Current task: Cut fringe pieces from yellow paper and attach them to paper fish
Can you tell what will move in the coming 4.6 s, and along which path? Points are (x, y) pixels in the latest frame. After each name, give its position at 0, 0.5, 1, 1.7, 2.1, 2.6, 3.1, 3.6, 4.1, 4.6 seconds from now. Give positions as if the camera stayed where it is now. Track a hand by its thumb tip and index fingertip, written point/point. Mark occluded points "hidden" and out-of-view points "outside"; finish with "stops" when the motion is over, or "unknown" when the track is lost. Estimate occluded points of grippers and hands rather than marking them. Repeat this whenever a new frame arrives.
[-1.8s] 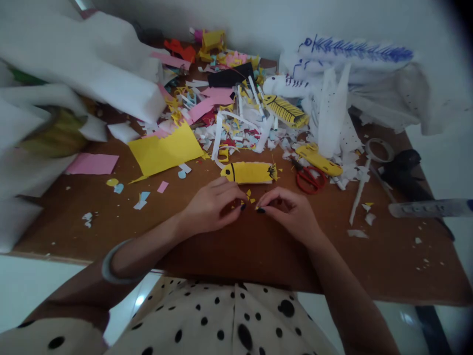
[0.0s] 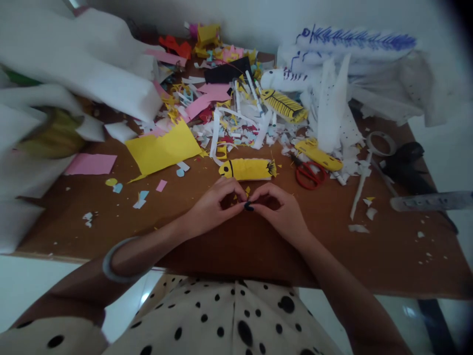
left hand: (247, 203)/(244, 205) (248, 207)/(246, 210) (247, 205)/(247, 206) (245, 198)/(242, 202) (244, 199)/(243, 203) (227, 181)/(227, 160) (230, 180)/(231, 164) stops
right hand: (248, 205)/(251, 203) (252, 204)/(252, 205) (252, 203)/(254, 202) (251, 200)/(252, 199) (254, 199)/(253, 198) (279, 178)/(278, 178) (279, 178)/(278, 179) (279, 178)/(278, 178) (277, 179)/(276, 180) (280, 177)/(282, 178)

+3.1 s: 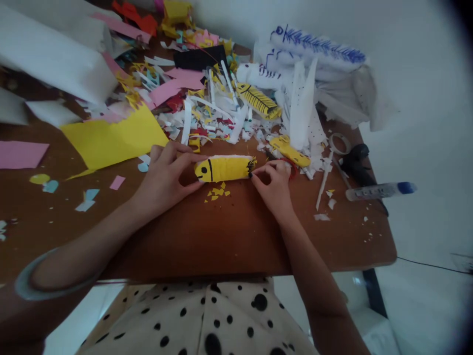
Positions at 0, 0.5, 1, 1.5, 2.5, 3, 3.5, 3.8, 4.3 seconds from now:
left hand: (203, 177)/(205, 159) (205, 177)/(207, 159) (206, 176)/(207, 160) (205, 176)/(204, 159) (199, 184)/(204, 177) (217, 200)/(223, 198) (214, 197)/(216, 198) (211, 193)/(212, 195) (204, 179)/(196, 157)
right hand: (255, 174)/(254, 175) (255, 174)/(254, 175) (253, 176)/(252, 176) (255, 173)/(257, 174) (230, 191)/(229, 193) (231, 192)/(226, 197) (225, 197)/(225, 195) (226, 195)/(223, 195) (252, 176)/(250, 175)

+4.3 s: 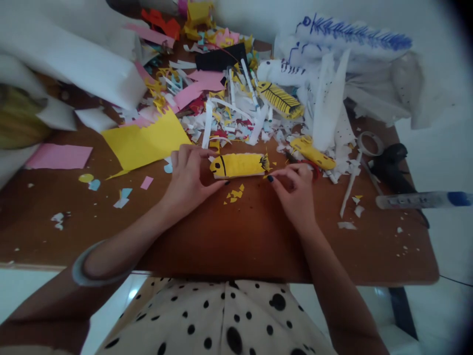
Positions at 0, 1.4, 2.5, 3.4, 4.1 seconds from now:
yellow fringed paper fish: (239, 166) (244, 172) (243, 170) (248, 171) (248, 173)
right hand: (272, 179)/(269, 178) (271, 179)/(270, 180) (283, 171)/(285, 174) unknown

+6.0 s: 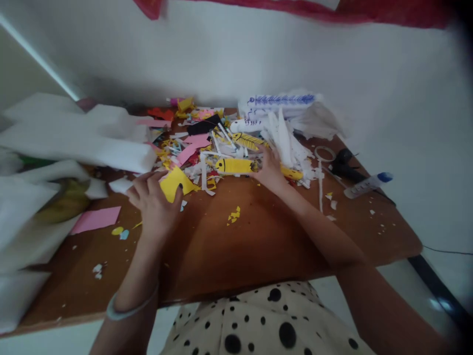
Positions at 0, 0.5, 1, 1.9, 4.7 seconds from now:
yellow paper fish with black fishbone pattern: (248, 141) (248, 141) (248, 141) (242, 135) (236, 202)
left hand: (180, 188)/(166, 172) (194, 194)/(190, 182) (196, 195)/(192, 183) (195, 194)/(187, 178) (226, 213)/(223, 195)
right hand: (249, 173)/(252, 148) (276, 179)/(272, 173) (262, 153)/(262, 137) (254, 150)/(255, 118) unknown

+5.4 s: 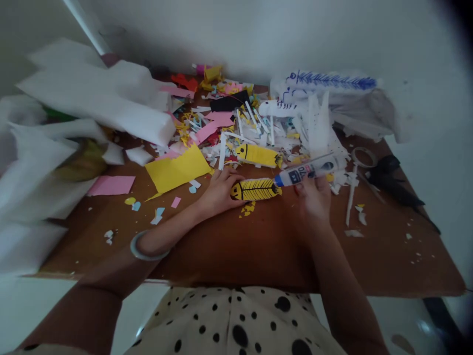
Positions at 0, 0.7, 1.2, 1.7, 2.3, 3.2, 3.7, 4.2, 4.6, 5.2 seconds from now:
glue bottle with blue cap: (310, 171) (259, 175) (250, 179) (241, 178) (234, 180) (262, 174) (263, 173) (255, 174) (247, 178) (242, 179)
right hand: (305, 171)/(302, 165) (266, 179)/(265, 178) (269, 180)/(266, 178) (264, 179)/(263, 175) (266, 178)/(266, 176) (292, 172)/(293, 166) (295, 172)/(297, 170) (290, 176)/(292, 170) (277, 181)/(278, 177) (277, 182)/(278, 181)

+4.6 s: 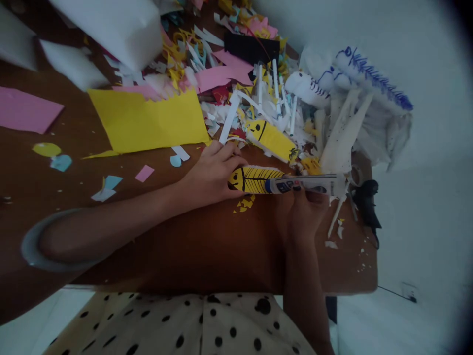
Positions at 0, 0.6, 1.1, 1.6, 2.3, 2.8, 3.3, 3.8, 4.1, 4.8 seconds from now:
glue bottle with blue cap: (305, 185) (307, 187) (324, 187) (300, 183) (335, 188) (301, 184) (320, 183) (337, 186) (320, 185) (314, 188)
right hand: (293, 181)/(295, 178) (293, 183)/(295, 182) (306, 182)/(308, 179) (288, 181)/(290, 174) (320, 181)/(326, 172) (290, 181)/(291, 175) (308, 177)/(311, 174) (327, 180)/(330, 172) (307, 179)/(307, 176) (296, 187)/(302, 184)

